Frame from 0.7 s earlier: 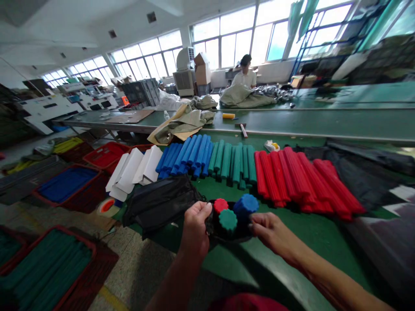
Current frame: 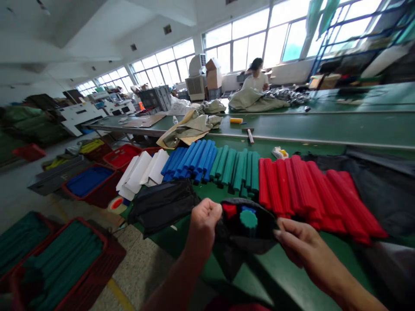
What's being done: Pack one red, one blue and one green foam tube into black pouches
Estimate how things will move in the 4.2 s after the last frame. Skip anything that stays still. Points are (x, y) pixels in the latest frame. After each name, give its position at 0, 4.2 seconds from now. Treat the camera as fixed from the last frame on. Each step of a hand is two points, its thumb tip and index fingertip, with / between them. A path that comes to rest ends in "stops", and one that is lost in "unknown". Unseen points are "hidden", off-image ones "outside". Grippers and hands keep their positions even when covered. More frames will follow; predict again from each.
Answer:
black drawstring pouch: (243, 238) (185, 202)
left hand: (221, 204)/(218, 214) (222, 194)/(222, 192)
right hand: (273, 231)/(290, 249) (222, 212)/(226, 220)

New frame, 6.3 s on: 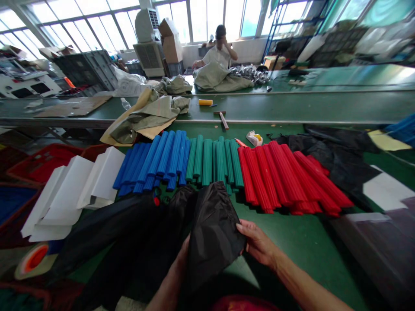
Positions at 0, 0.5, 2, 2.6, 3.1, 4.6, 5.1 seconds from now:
black drawstring pouch: (214, 233) (236, 254) (203, 240) (203, 240) (203, 240) (203, 240) (196, 247)
bunch of red, blue and green foam tubes: hidden hidden (237, 176) (245, 194) (251, 199) (281, 212) (325, 290)
right hand: (236, 227)/(229, 227) (270, 252)/(253, 243) (259, 192)/(259, 185) (250, 211)/(248, 204) (250, 202)/(242, 199) (288, 217)/(265, 213) outside/(308, 280)

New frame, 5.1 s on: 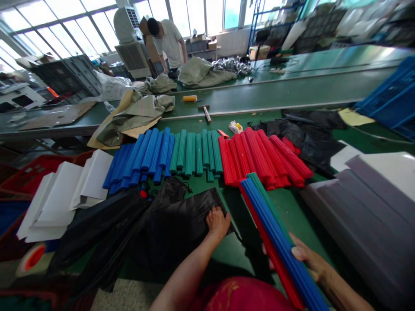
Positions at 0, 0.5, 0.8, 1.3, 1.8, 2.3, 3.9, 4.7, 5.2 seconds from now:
black drawstring pouch: (182, 229) (173, 242) (160, 232) (190, 149) (207, 158) (205, 152) (209, 263) (224, 307) (195, 309)
bunch of red, blue and green foam tubes: (279, 242) (260, 251) (256, 252) (278, 239) (256, 239) (252, 237) (239, 262) (238, 264) (212, 279)
left hand: (226, 214)/(221, 212) (208, 221)/(211, 226) (202, 216)/(204, 218) (214, 172)/(215, 174) (215, 176)/(215, 177) (215, 187)/(218, 190) (220, 259)/(220, 266) (191, 249)/(191, 264) (153, 256)/(156, 269)
right hand: (294, 253)/(268, 238) (272, 261)/(252, 250) (270, 266)/(251, 250) (314, 273)/(270, 247) (269, 260)/(244, 237) (258, 235)/(238, 224) unknown

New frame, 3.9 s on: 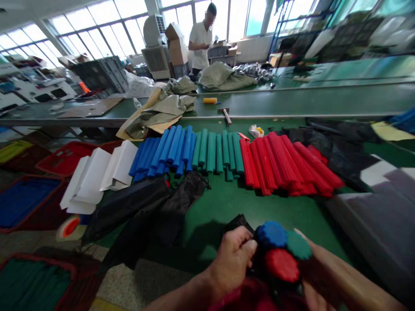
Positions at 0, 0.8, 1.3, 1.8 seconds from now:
black drawstring pouch: (250, 246) (275, 279) (250, 276) (218, 273)
bunch of red, blue and green foam tubes: (281, 249) (286, 246) (267, 252) (225, 237)
left hand: (262, 243)/(258, 251) (244, 225)/(242, 239) (217, 223)/(214, 236) (178, 239)/(180, 248)

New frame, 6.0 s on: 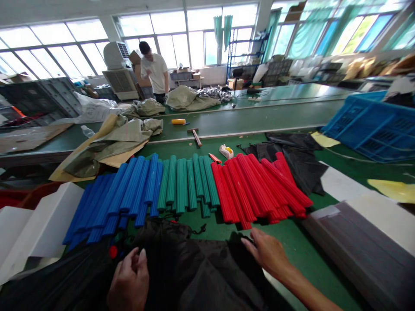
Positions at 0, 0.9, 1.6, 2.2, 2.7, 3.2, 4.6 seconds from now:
black drawstring pouch: (211, 276) (195, 261) (195, 261) (195, 261) (195, 261) (195, 261) (204, 287)
bunch of red, blue and green foam tubes: hidden (216, 193) (219, 194) (218, 192) (218, 190) (238, 202) outside
left hand: (147, 249)/(143, 249) (222, 220)/(214, 211) (154, 190)/(149, 188) (214, 216)/(208, 210) (229, 219)/(224, 208) (253, 239)/(247, 234) (236, 274)/(239, 266)
right hand: (247, 238)/(252, 239) (220, 196)/(218, 206) (226, 198)/(213, 198) (223, 197)/(210, 201) unknown

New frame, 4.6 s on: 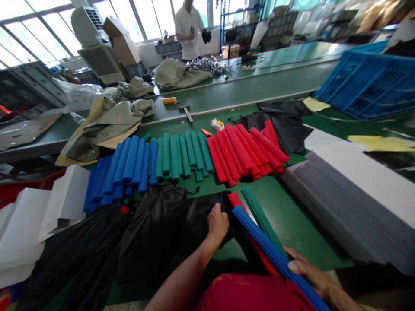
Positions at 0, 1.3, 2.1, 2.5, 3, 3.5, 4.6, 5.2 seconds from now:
black drawstring pouch: (198, 225) (174, 212) (176, 211) (175, 208) (197, 193) stops
bunch of red, blue and green foam tubes: (269, 246) (264, 258) (259, 264) (257, 264) (264, 271) (260, 269) (264, 267) (267, 271)
left hand: (221, 214)/(225, 209) (218, 210)/(223, 209) (209, 205)/(212, 202) (215, 210)/(217, 210) (230, 236)/(230, 238) (201, 229)/(202, 228) (201, 236)/(206, 237) (204, 238)/(209, 240)
right hand: (293, 264)/(271, 249) (288, 284)/(253, 246) (278, 297)/(248, 242) (278, 303)/(248, 249) (267, 284)/(245, 248) (263, 273)/(244, 247) (272, 264)/(256, 248) (277, 277)/(254, 253)

